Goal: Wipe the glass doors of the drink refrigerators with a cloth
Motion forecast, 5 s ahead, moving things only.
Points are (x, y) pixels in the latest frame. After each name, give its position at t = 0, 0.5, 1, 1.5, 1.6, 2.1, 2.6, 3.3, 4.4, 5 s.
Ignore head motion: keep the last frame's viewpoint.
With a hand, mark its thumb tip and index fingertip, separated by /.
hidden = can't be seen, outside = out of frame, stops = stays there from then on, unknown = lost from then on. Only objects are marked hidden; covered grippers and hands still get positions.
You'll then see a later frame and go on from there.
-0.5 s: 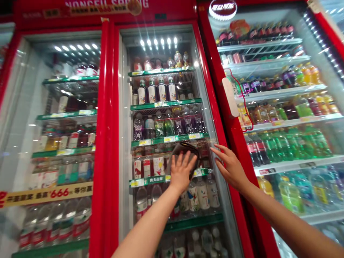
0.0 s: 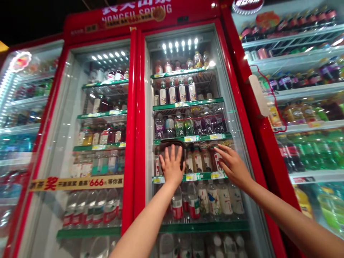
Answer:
dark gray and yellow cleaning cloth: (172, 156) (166, 164) (161, 165) (141, 158) (140, 142) (142, 191) (144, 152) (156, 154) (182, 147) (202, 145)
left hand: (184, 160)/(182, 146) (177, 169)/(172, 155) (164, 174)/(170, 159) (143, 167)/(149, 152) (145, 153)/(148, 138) (141, 207)/(151, 185) (155, 156)/(152, 143) (169, 155)/(164, 143) (195, 153)/(192, 140) (215, 153)/(214, 138)
right hand: (221, 159)/(213, 147) (200, 160)/(197, 148) (201, 162)/(199, 149) (200, 162)/(198, 150) (200, 162)/(198, 150) (201, 162)/(199, 149) (201, 162)/(199, 149) (200, 161)/(199, 149) (232, 170)/(221, 160) (261, 179)/(244, 167)

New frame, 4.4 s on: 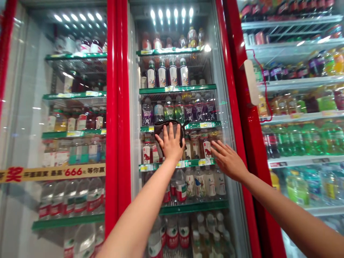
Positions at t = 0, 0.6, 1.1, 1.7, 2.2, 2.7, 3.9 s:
dark gray and yellow cleaning cloth: (169, 135) (190, 133) (219, 146) (231, 142) (216, 158) (194, 168) (140, 176)
left hand: (183, 142)/(180, 127) (202, 141)/(203, 127) (230, 159)/(238, 146) (245, 156)/(249, 143) (224, 173)/(232, 162) (196, 182)/(205, 174) (151, 181)/(147, 165)
right hand: (217, 158)/(208, 148) (242, 165)/(228, 154) (262, 154)/(250, 140) (272, 158)/(261, 144) (258, 171)/(246, 160) (233, 174)/(221, 164) (186, 172)/(178, 161)

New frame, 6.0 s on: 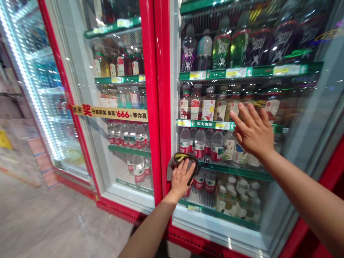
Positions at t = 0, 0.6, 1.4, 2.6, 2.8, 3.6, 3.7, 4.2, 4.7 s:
dark gray and yellow cleaning cloth: (182, 167) (201, 167) (245, 145) (303, 174) (288, 211) (218, 145) (214, 156) (186, 156) (178, 175)
left hand: (190, 171)/(193, 160) (202, 173)/(216, 170) (248, 163)/(269, 157) (314, 196)/(340, 194) (295, 221)/(309, 226) (229, 162)/(236, 148) (224, 171)/(231, 159) (197, 167)/(196, 153) unknown
right hand: (234, 130)/(230, 113) (244, 142)/(233, 129) (315, 192)/(293, 180) outside outside (309, 203)/(294, 188) (293, 203)/(279, 189) (254, 195)/(242, 183) (225, 170)/(219, 162)

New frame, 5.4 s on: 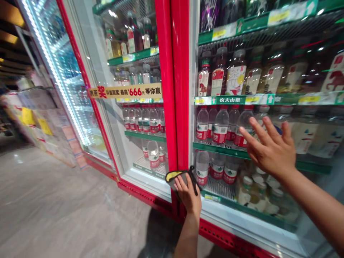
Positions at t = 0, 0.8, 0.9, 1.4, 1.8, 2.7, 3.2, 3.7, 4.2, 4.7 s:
dark gray and yellow cleaning cloth: (181, 183) (193, 165) (194, 190) (206, 176) (208, 178) (288, 196) (299, 207) (317, 233) (335, 243) (327, 248)
left hand: (192, 183)/(188, 170) (206, 179)/(202, 164) (207, 192)/(204, 177) (224, 180)/(218, 169) (229, 185)/(221, 174) (296, 217)/(284, 187) (277, 214)/(294, 206) (283, 219)/(298, 208) (278, 221)/(299, 210) (280, 223)/(298, 209)
right hand: (245, 145)/(242, 129) (245, 145)/(240, 130) (245, 144)/(239, 130) (246, 141)/(237, 128) (298, 175)/(294, 158) (321, 229)/(316, 210) (306, 222)/(293, 209) (319, 239)/(309, 233) (335, 249)/(321, 230) outside/(317, 241)

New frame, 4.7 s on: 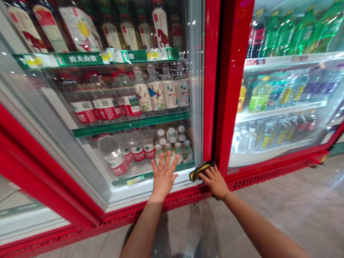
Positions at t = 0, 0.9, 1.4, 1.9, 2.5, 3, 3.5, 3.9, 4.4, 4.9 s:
dark gray and yellow cleaning cloth: (203, 171) (186, 142) (164, 153) (87, 171) (86, 201) (107, 201) (117, 219) (125, 205) (154, 190) (176, 184)
left hand: (177, 174)/(178, 157) (139, 186)/(130, 170) (117, 195)/(101, 179) (88, 208)/(57, 198) (89, 228)/(57, 222) (96, 236)/(71, 223) (98, 235)/(83, 217) (95, 229)/(87, 212) (119, 212)/(118, 195) (149, 196)/(146, 179)
right hand: (206, 176)/(198, 171) (174, 160)/(172, 147) (157, 170)/(147, 162) (81, 187)/(67, 189) (91, 212)/(65, 221) (109, 214)/(90, 218) (117, 229)/(102, 234) (128, 214)/(108, 218) (157, 198)/(142, 201) (177, 192)/(165, 192)

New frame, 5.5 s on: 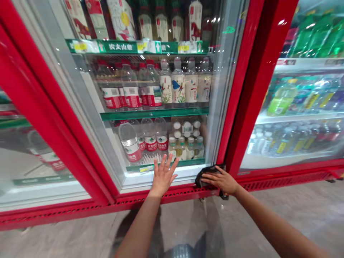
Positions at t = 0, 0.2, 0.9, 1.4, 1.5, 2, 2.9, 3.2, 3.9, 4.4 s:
dark gray and yellow cleaning cloth: (210, 176) (221, 139) (214, 154) (210, 165) (204, 154) (185, 151) (94, 164) (117, 188) (155, 196) (188, 185)
right hand: (212, 179)/(200, 177) (216, 153)/(213, 141) unknown

